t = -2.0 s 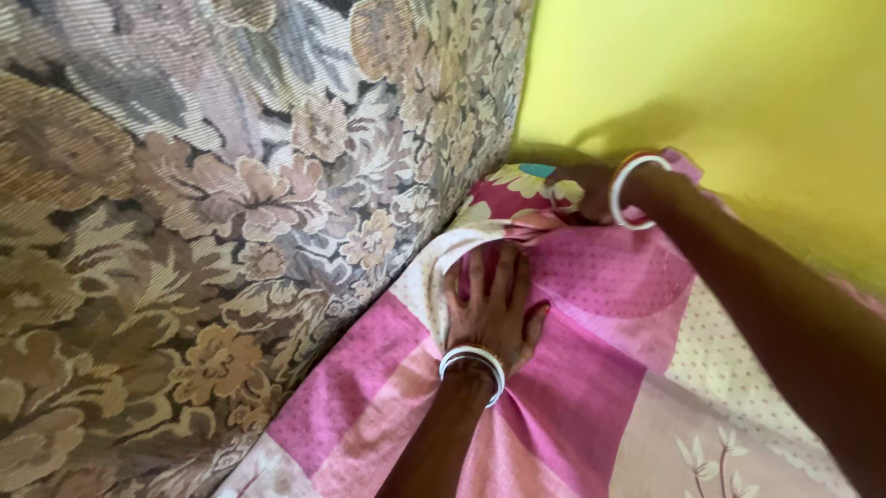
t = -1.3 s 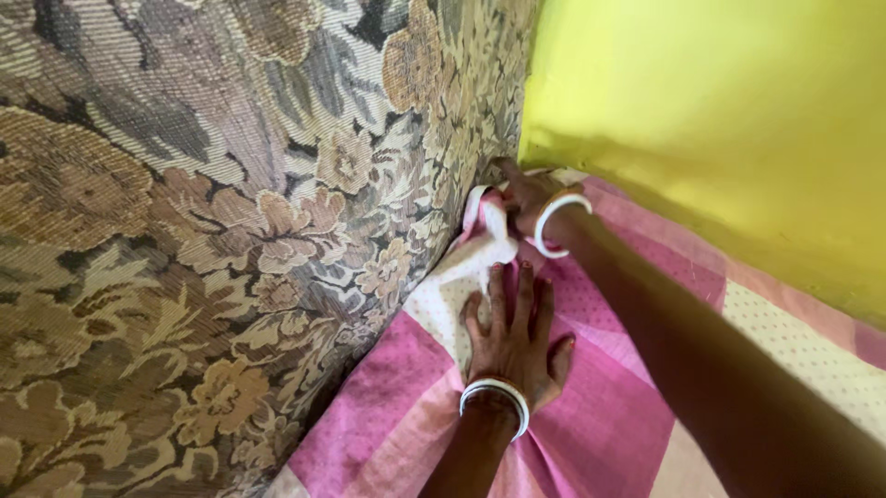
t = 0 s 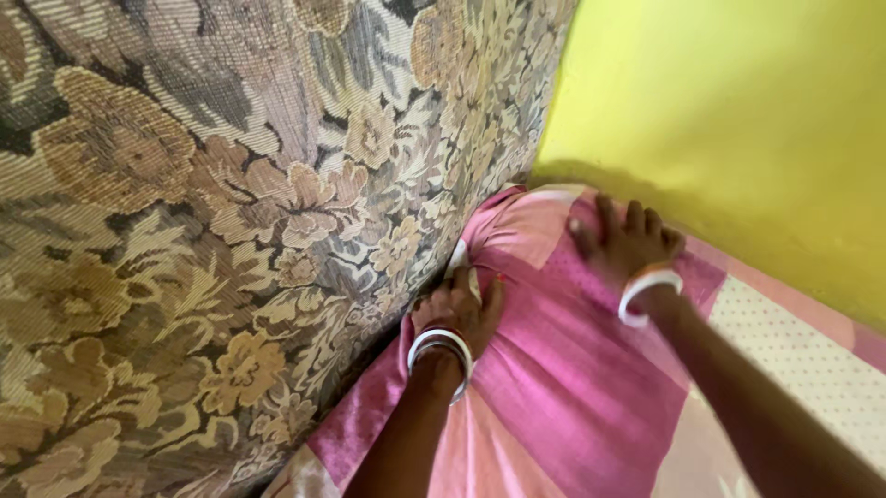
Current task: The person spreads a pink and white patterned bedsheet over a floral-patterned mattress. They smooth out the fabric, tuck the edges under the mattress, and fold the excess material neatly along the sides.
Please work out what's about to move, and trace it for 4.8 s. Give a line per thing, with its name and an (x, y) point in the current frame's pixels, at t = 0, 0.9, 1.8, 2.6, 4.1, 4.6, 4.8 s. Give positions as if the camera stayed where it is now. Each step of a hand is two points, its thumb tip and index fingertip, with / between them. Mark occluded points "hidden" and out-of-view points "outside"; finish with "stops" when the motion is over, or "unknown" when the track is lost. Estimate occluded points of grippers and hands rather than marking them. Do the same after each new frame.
pink and white patterned bedsheet: (581, 367) (621, 446) (723, 483) (719, 446) (619, 322) (607, 339) (617, 336)
left hand: (499, 280)/(465, 263) (484, 364)/(428, 314) (586, 387)/(595, 331) (687, 457)/(670, 380) (530, 213)/(520, 222) (509, 221)/(477, 216) (514, 188)/(503, 199)
right hand: (575, 228)/(603, 198) (633, 295)/(679, 254) (799, 370)/(831, 318) (810, 361)/(803, 317) (636, 200)/(619, 172) (576, 184)/(577, 193) (583, 166)/(579, 188)

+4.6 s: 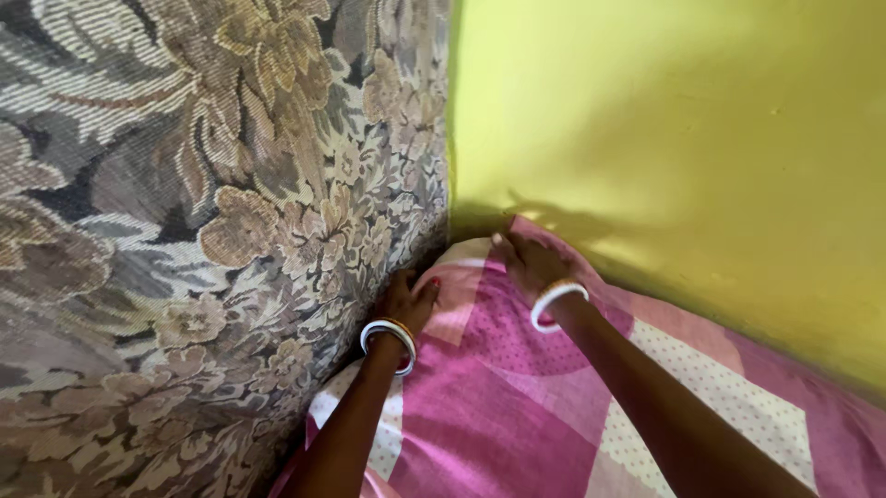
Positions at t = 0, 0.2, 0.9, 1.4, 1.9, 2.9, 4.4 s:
pink and white patterned bedsheet: (540, 394) (546, 395) (548, 380) (550, 387) (576, 402) (630, 417) (660, 462)
left hand: (436, 283)/(409, 275) (432, 258)/(428, 261) (443, 204)/(467, 223) (468, 249)/(475, 243) (457, 262)/(437, 239) (619, 321)/(574, 251) (710, 380)/(670, 312)
right hand: (493, 245)/(500, 247) (496, 229)/(501, 242) (488, 199)/(493, 205) (541, 249)/(546, 254) (584, 270)/(589, 264) (670, 336)/(694, 335) (807, 399)/(815, 396)

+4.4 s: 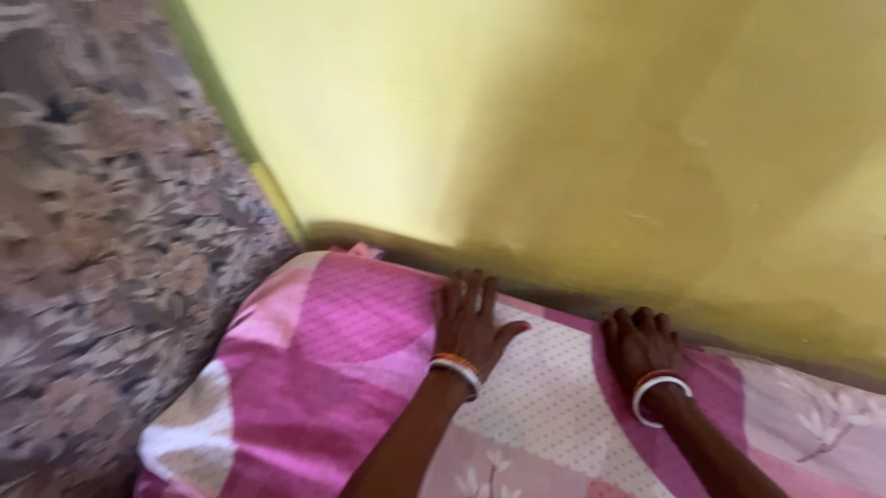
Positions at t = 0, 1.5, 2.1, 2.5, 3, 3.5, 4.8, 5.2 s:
pink and white patterned bedsheet: (505, 408) (428, 418) (436, 410) (440, 398) (463, 391) (501, 416) outside (831, 494)
left hand: (524, 325)/(487, 276) (209, 494)/(186, 496) (210, 389)/(218, 401) (253, 320)/(277, 343) (298, 316)/(281, 316) (466, 349)/(447, 295) (775, 493)/(740, 414) (846, 413)/(798, 350)
right hand: (607, 323)/(618, 320) (257, 448)/(210, 410) outside/(174, 470) (198, 496)/(173, 461) (276, 451)/(259, 408) (549, 337)/(560, 303) (774, 420)/(770, 366) (835, 408)/(825, 370)

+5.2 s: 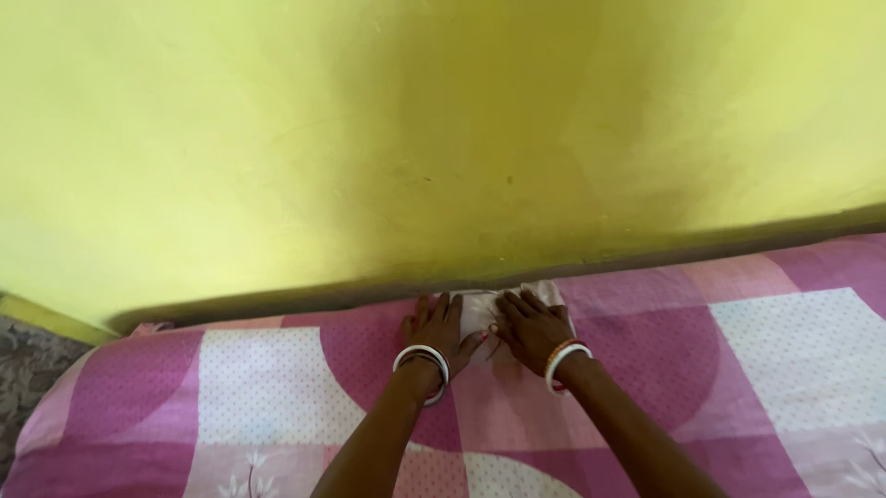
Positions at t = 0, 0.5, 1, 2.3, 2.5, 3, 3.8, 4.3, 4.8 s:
pink and white patterned bedsheet: (498, 401) (490, 383) (503, 375) (580, 366) (610, 361) (630, 363) (709, 341) (814, 381) (778, 406)
left hand: (481, 336)/(456, 296) (461, 340)/(432, 315) (462, 343)/(429, 326) (455, 302)/(434, 300) (531, 308)/(512, 291) (572, 303)/(545, 287) (563, 297)/(540, 293) (685, 357)/(668, 296) (708, 384)/(683, 340)
right hand: (501, 331)/(501, 301) (490, 313)/(514, 300) (494, 325)/(517, 311) (595, 298)/(608, 270) (612, 306)/(623, 276) (625, 285)/(637, 278) (691, 275)/(698, 262) (766, 288)/(759, 255) (759, 351)/(758, 305)

